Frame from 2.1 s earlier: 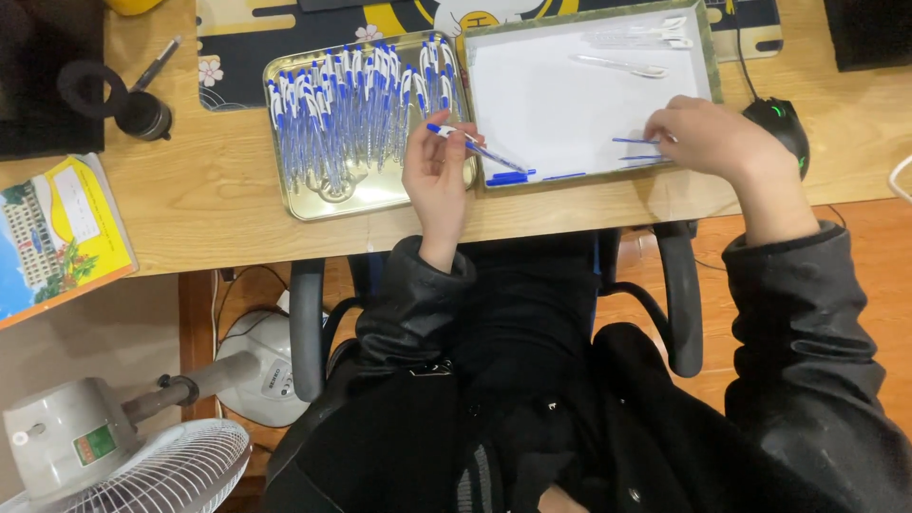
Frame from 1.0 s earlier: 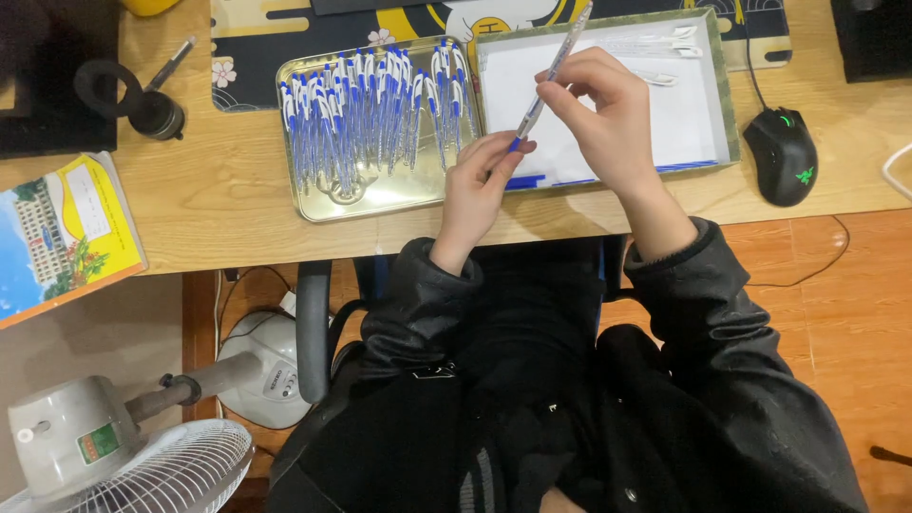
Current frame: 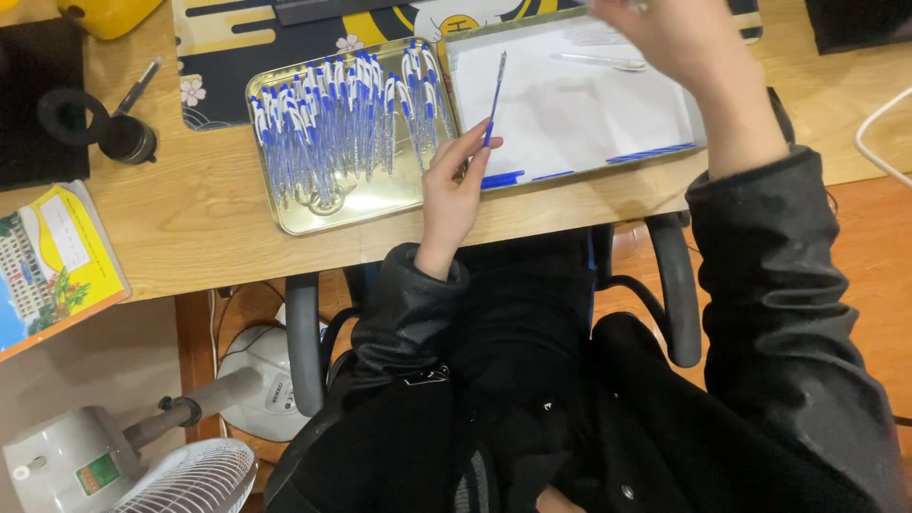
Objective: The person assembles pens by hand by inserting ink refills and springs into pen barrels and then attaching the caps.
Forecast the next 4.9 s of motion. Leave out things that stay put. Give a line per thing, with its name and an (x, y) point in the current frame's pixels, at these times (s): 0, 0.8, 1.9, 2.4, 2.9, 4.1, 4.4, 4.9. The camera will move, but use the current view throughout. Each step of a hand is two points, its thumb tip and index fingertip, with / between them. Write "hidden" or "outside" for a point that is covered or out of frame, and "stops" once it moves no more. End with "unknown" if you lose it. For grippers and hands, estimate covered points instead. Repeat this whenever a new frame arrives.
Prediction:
blue ink refill: (496, 93) (495, 88) (453, 92) (459, 97) (651, 125) hidden hidden hidden
left hand: (488, 151)/(489, 120) (487, 149)/(486, 117) (461, 143)/(453, 110) (466, 144)/(464, 118) (483, 148)/(486, 121) (414, 121)/(403, 98) (404, 118)/(391, 94) (408, 130)/(393, 95)
right hand: (598, 29)/(605, 30) (566, 61)/(554, 55) (466, 54)/(469, 65) (453, 94)/(455, 100) (646, 126)/(637, 128) (662, 142)/(663, 161) (661, 147)/(667, 155) (669, 139)/(670, 147)

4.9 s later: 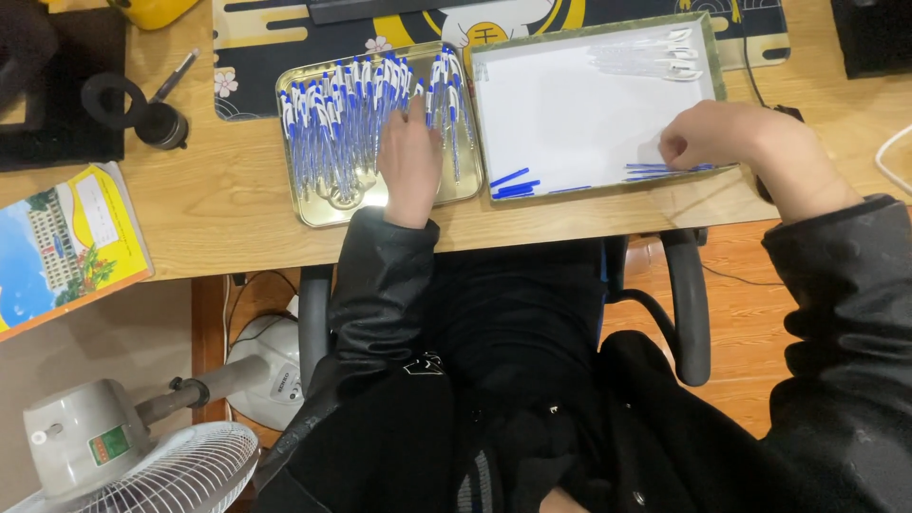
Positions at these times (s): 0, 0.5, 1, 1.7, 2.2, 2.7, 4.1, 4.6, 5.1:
clear pen barrel with white clip: (429, 114) (459, 164) (497, 184) (502, 190) (441, 177) (442, 170) (638, 31) hidden hidden
blue ink refill: (658, 165) (641, 103) (582, 185) (545, 208) (606, 135) (654, 177) hidden hidden hidden
blue ink refill: hidden hidden hidden hidden hidden hidden (518, 97) (519, 92) (484, 93)
left hand: (431, 134)/(418, 98) (463, 163)/(452, 147) (471, 173)/(468, 149) (480, 185)/(469, 163) (437, 158)/(435, 139) (424, 152)/(426, 137) (489, 158)/(491, 151) (488, 158)/(489, 149) (463, 155)/(466, 148)
right hand: (690, 157)/(691, 164) (646, 121)/(656, 84) (544, 186)/(574, 181) (507, 191)/(498, 188) (605, 131)/(599, 112) (665, 154)/(651, 174) (660, 40)/(666, 38) (581, 56)/(565, 46) (525, 47)/(522, 30)

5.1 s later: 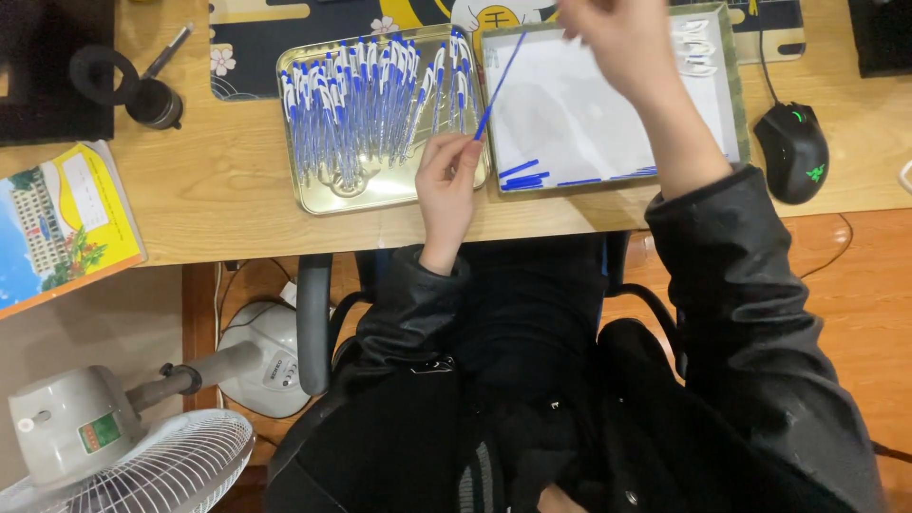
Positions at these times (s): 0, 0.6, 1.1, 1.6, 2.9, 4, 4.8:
blue and white ballpoint pen: (462, 100) (462, 100) (462, 100) (462, 100) (462, 100) (538, 123) (635, 129)
blue ink refill: (502, 81) (492, 74) (496, 71) (498, 122) hidden hidden hidden
left hand: (477, 146)/(481, 138) (474, 144)/(479, 136) (486, 141)/(493, 139) (490, 149)/(492, 137) (511, 154)/(508, 140) (490, 146)/(495, 123) (445, 113)/(431, 94)
right hand: (544, 35)/(542, 17) (522, 52)/(503, 49) (518, 62)/(494, 45) (495, 99)/(486, 81) (527, 159)/(517, 151) (545, 111)/(535, 114) (651, 114)/(686, 47)

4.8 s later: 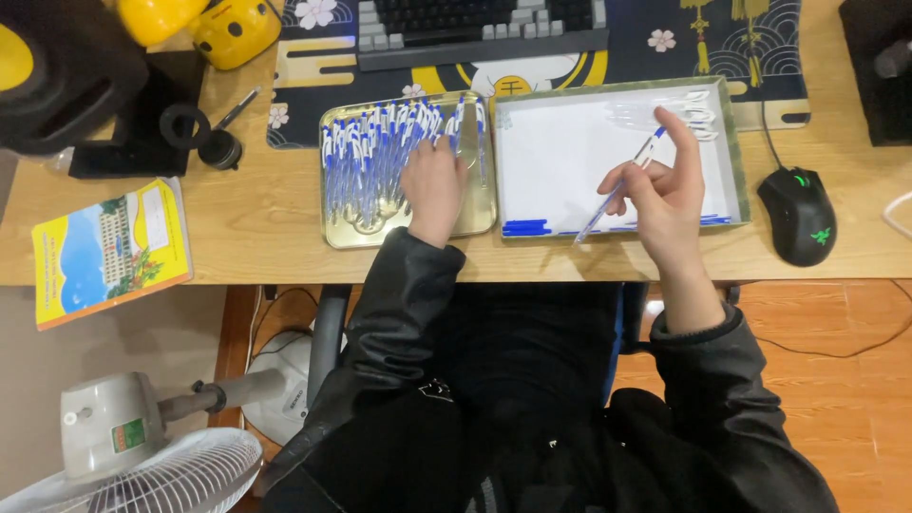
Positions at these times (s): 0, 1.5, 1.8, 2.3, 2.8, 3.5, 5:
blue and white ballpoint pen: (621, 184) (641, 241) (628, 248) (626, 242) (608, 244) (565, 222) (687, 157)
clear pen barrel with white clip: hidden (538, 189) (551, 196) (556, 202) (548, 215) (485, 189) (670, 110)
left hand: (457, 164)/(445, 148) (519, 188)/(511, 169) (541, 199)/(535, 180) (546, 201)/(549, 179) (562, 218)/(567, 198) (492, 189)/(485, 177) (536, 195)/(537, 181)
right hand: (628, 170)/(655, 114) (583, 215)/(587, 206) (569, 211)/(571, 203) (565, 206)/(562, 202) (564, 213)/(569, 208) (538, 209)/(536, 202) (679, 128)/(684, 125)

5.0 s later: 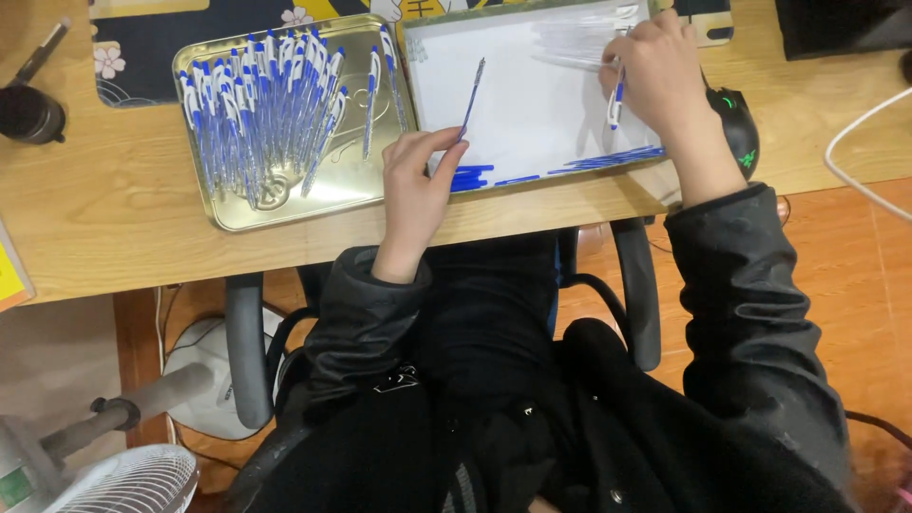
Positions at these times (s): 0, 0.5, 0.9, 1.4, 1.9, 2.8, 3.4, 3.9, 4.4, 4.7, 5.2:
blue and white ballpoint pen: (618, 88) (607, 70) (526, 59) (449, 48) (505, 139) (640, 130) (570, 170) (590, 190) (541, 180) (542, 183) (535, 209)
clear pen barrel with white clip: (370, 100) (370, 100) (370, 100) (370, 100) (370, 100) (379, 93) (480, 147) (446, 147) (473, 155) (475, 157) (462, 143)
blue ink refill: (473, 94) (474, 92) (456, 89) (406, 76) (454, 103) hidden hidden hidden hidden hidden hidden
left hand: (463, 149)/(463, 131) (456, 149)/(458, 131) (440, 147)/(441, 127) (416, 137)/(415, 117) (451, 155)/(447, 128) (370, 142)/(362, 107) (458, 155)/(467, 129) (434, 152)/(409, 126) (445, 159)/(450, 132) (450, 159)/(453, 135) (471, 169)/(463, 146)
right hand: (609, 55)/(614, 52) (549, 41)/(547, 33) unknown

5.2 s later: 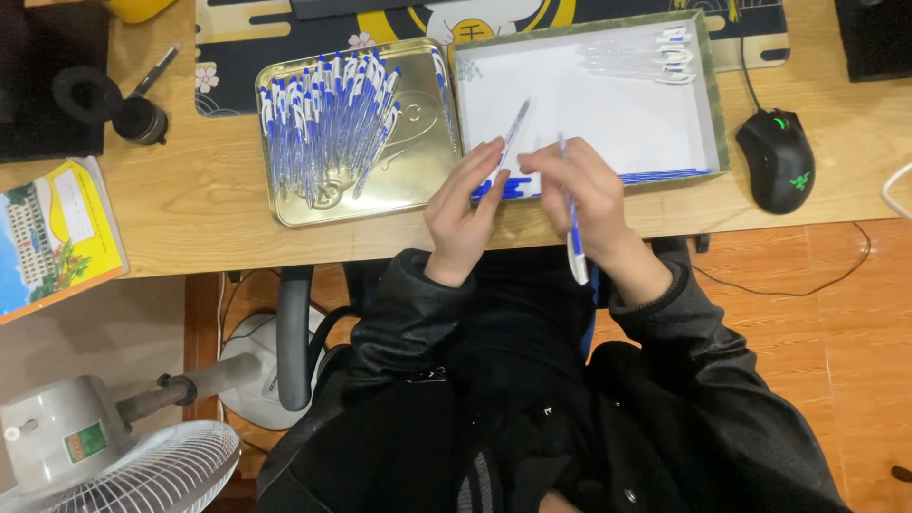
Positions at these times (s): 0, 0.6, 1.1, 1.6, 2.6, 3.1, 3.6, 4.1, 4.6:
blue and white ballpoint pen: (570, 211) (570, 238) (576, 248) (592, 232) (563, 183) (674, 111) (600, 120) (548, 125) (491, 64)
clear pen barrel with white clip: (503, 147) (498, 172) (502, 186) (468, 178) (542, 142) (587, 56) hidden hidden hidden
blue ink refill: hidden hidden hidden hidden hidden (504, 139) (492, 131) (481, 123) (445, 114)
left hand: (510, 171)/(504, 149) (517, 186)/(526, 173) (514, 186)/(524, 173) (486, 180)/(499, 157) (492, 163)/(481, 157) (497, 169)/(498, 156) (489, 163)/(494, 151) (473, 165)/(475, 150) (451, 155)/(453, 138)
right hand: (533, 171)/(514, 161) (525, 208)/(525, 202) (537, 208)/(529, 213) (552, 178)/(550, 196) (516, 148)/(507, 144) (589, 41)/(585, 34) unknown

